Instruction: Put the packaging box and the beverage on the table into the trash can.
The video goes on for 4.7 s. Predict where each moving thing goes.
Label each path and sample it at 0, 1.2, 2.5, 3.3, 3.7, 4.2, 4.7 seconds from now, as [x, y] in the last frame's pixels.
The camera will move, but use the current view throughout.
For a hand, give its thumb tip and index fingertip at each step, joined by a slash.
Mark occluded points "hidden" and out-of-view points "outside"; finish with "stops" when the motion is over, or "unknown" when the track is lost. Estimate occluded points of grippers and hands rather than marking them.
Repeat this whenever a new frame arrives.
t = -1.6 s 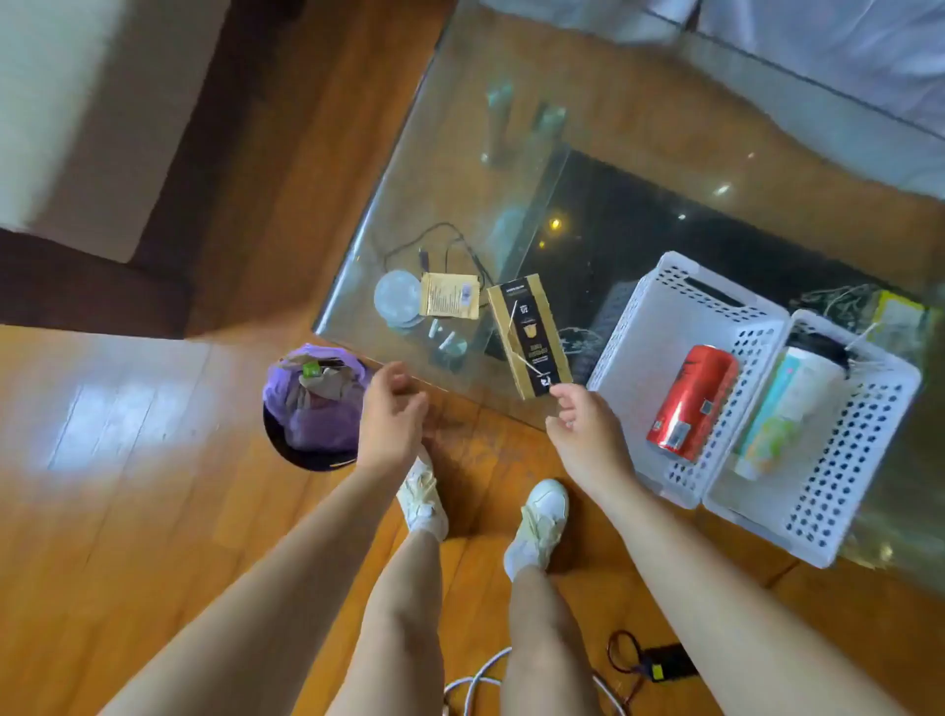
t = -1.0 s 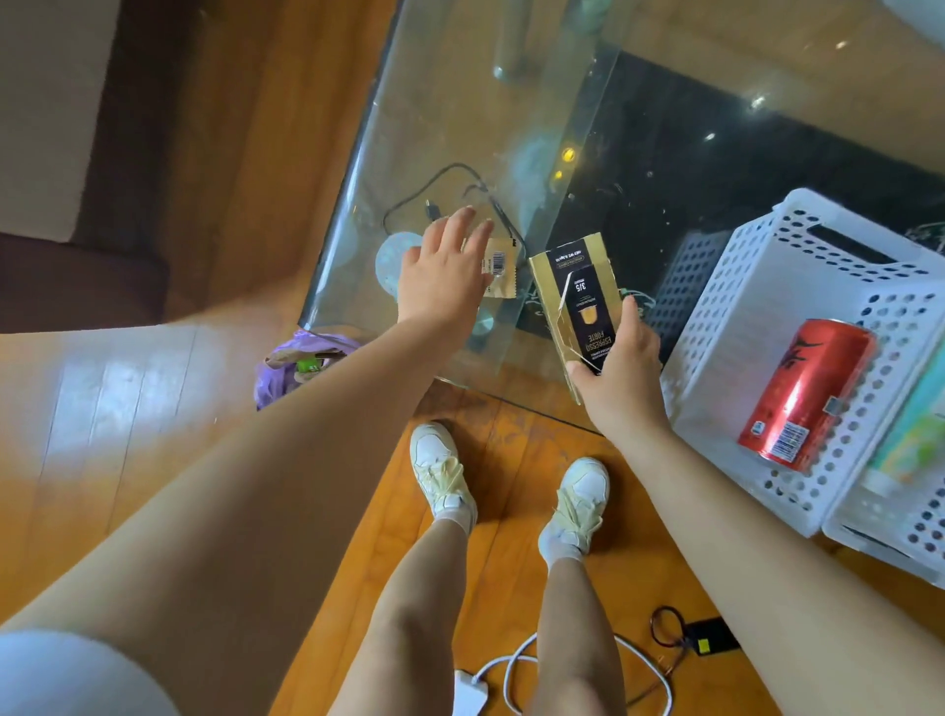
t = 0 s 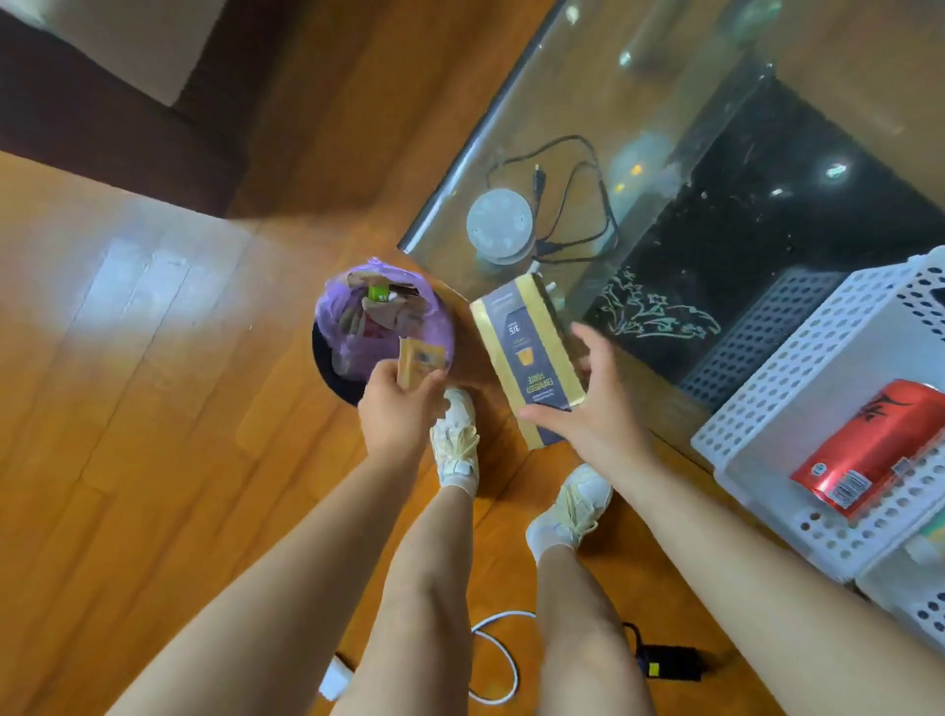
black and gold packaging box: [527, 359] [389, 362] [389, 362] [389, 362] [389, 362] [389, 362] hidden
red soda can: [871, 446] [871, 446] [877, 452] [801, 547] [376, 467] [314, 335] [353, 326]
paper cup with black lid: [930, 540] [930, 540] outside [900, 527] [536, 405] [422, 331] [400, 360]
left hand: [436, 368]/[422, 370] [429, 399]/[430, 379] [889, 477]/[846, 422] [840, 614]/[773, 525] [422, 493]/[368, 435] [353, 356]/[310, 325] [361, 373]/[332, 325]
right hand: [515, 410]/[565, 325] [524, 420]/[518, 390] outside [860, 635]/[910, 529] [502, 500]/[540, 423] [401, 392]/[425, 343] [439, 384]/[438, 325]

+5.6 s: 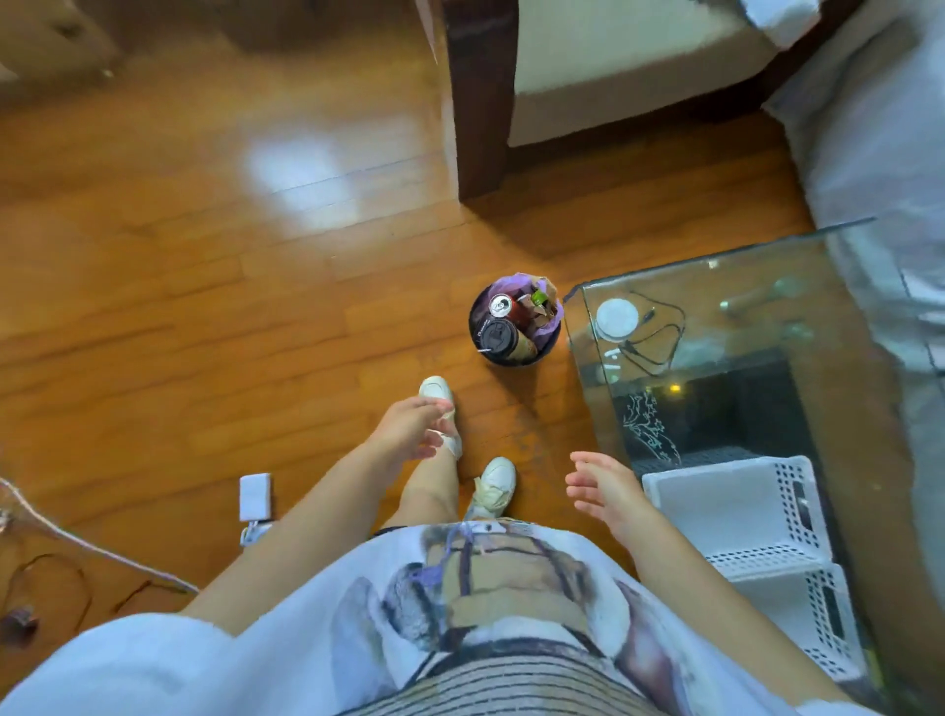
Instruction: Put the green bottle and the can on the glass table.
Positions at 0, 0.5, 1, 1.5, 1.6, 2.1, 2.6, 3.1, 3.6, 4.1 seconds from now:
left hand: [445, 410]/[453, 409] [218, 560]/[224, 562] [42, 466]/[66, 458] outside outside outside outside outside outside outside
right hand: [579, 468]/[568, 459] [420, 408]/[411, 409] [225, 316]/[222, 316] [113, 190]/[130, 198] [68, 162]/[78, 171] outside outside outside outside outside

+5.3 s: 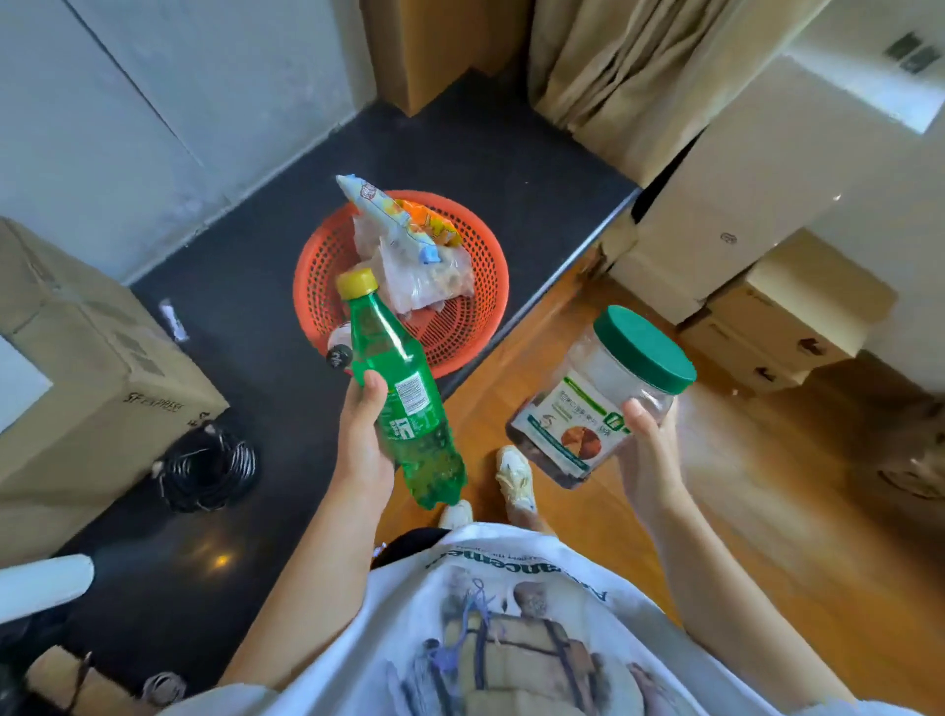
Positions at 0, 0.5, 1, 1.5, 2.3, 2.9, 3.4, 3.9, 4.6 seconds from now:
green bottle with yellow cap: [400, 391] [727, 647] outside outside hidden hidden hidden outside outside
clear jar with green lid: [598, 399] outside outside outside hidden hidden hidden outside outside
left hand: [386, 370]/[401, 346] [739, 608]/[728, 596] outside outside unknown
right hand: [616, 410]/[625, 358] outside outside unknown

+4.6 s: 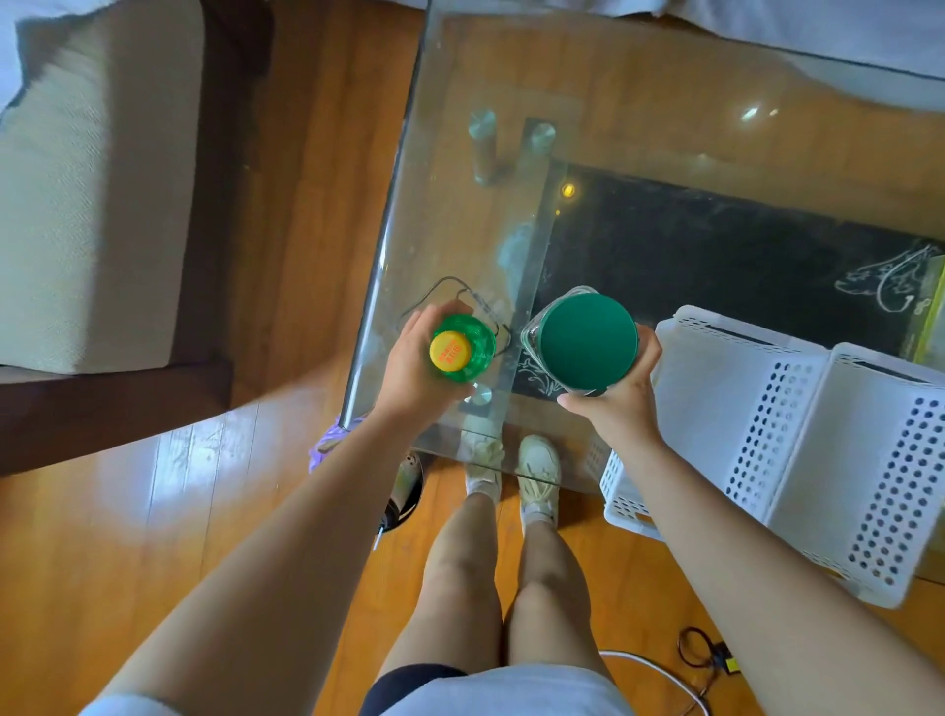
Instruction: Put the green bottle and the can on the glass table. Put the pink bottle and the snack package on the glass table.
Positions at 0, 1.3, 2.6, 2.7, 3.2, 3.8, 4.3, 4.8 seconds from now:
green bottle with yellow cap: [461, 348] [450, 373] stops
clear jar with green lid: [580, 343] [565, 360] stops
left hand: [471, 390]/[464, 313] outside outside outside outside outside outside outside
right hand: [562, 395]/[628, 326] outside outside outside outside outside outside outside

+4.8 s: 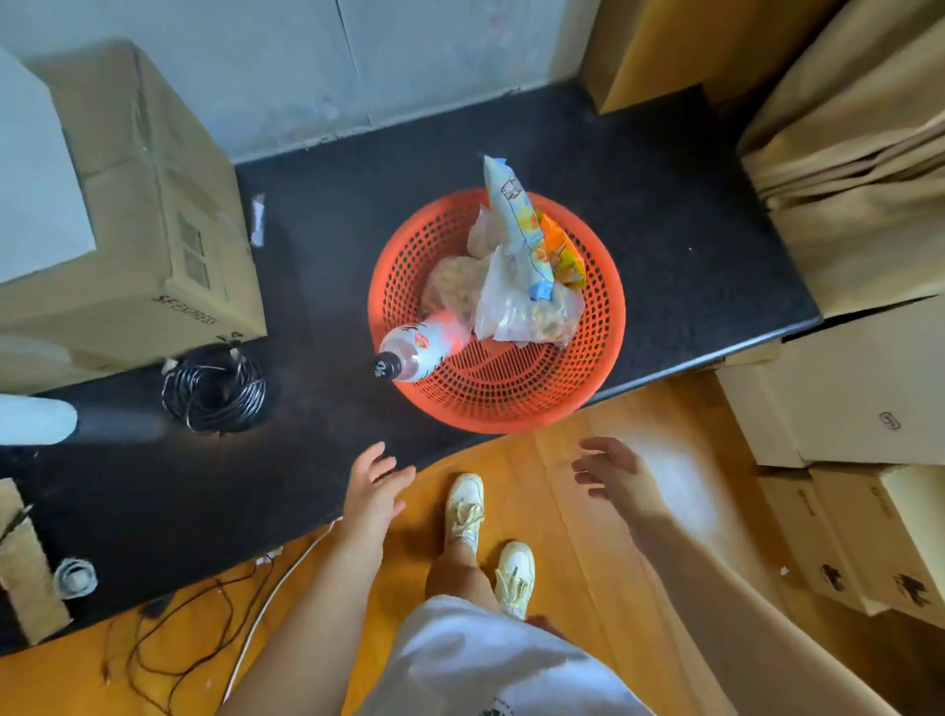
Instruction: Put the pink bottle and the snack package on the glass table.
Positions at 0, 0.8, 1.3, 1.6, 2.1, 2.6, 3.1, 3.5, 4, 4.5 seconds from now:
pink bottle with black cap: [422, 347] [418, 346] [428, 315] [474, 298] outside outside outside hidden hidden hidden
light blue snack package: [518, 226] [526, 230] [553, 281] [637, 366] outside outside outside hidden hidden hidden
left hand: [411, 469]/[386, 443] [438, 372]/[391, 333] [465, 333]/[428, 300] [497, 309]/[479, 263] outside/[785, 613] unknown
right hand: [583, 462]/[576, 446] [515, 278]/[541, 248] [537, 318]/[555, 301] [613, 409]/[625, 373] outside outside unknown

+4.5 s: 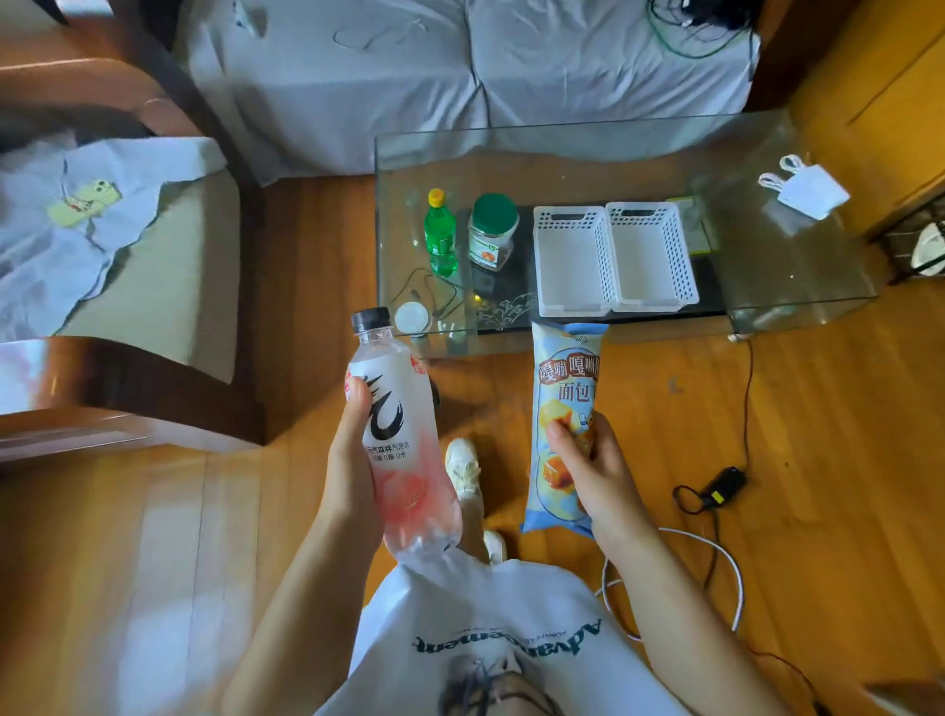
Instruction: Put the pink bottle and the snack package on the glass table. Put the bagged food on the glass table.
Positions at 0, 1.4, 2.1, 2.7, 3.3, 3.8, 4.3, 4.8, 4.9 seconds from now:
pink bottle with black cap: [403, 435] [418, 272] [415, 285] [415, 285] [415, 285] [415, 285] hidden hidden hidden
light blue snack package: [564, 428] [480, 290] [474, 292] [486, 287] [486, 287] hidden hidden hidden hidden
left hand: [372, 379]/[430, 391] [443, 269]/[411, 248] [442, 278]/[380, 272] [433, 351]/[432, 351] [501, 659]/[500, 652] outside outside outside outside
right hand: [546, 426]/[554, 414] [485, 294]/[492, 284] [487, 291]/[488, 273] [532, 307]/[523, 308] [434, 464]/[431, 472] [396, 612]/[397, 608] outside outside outside

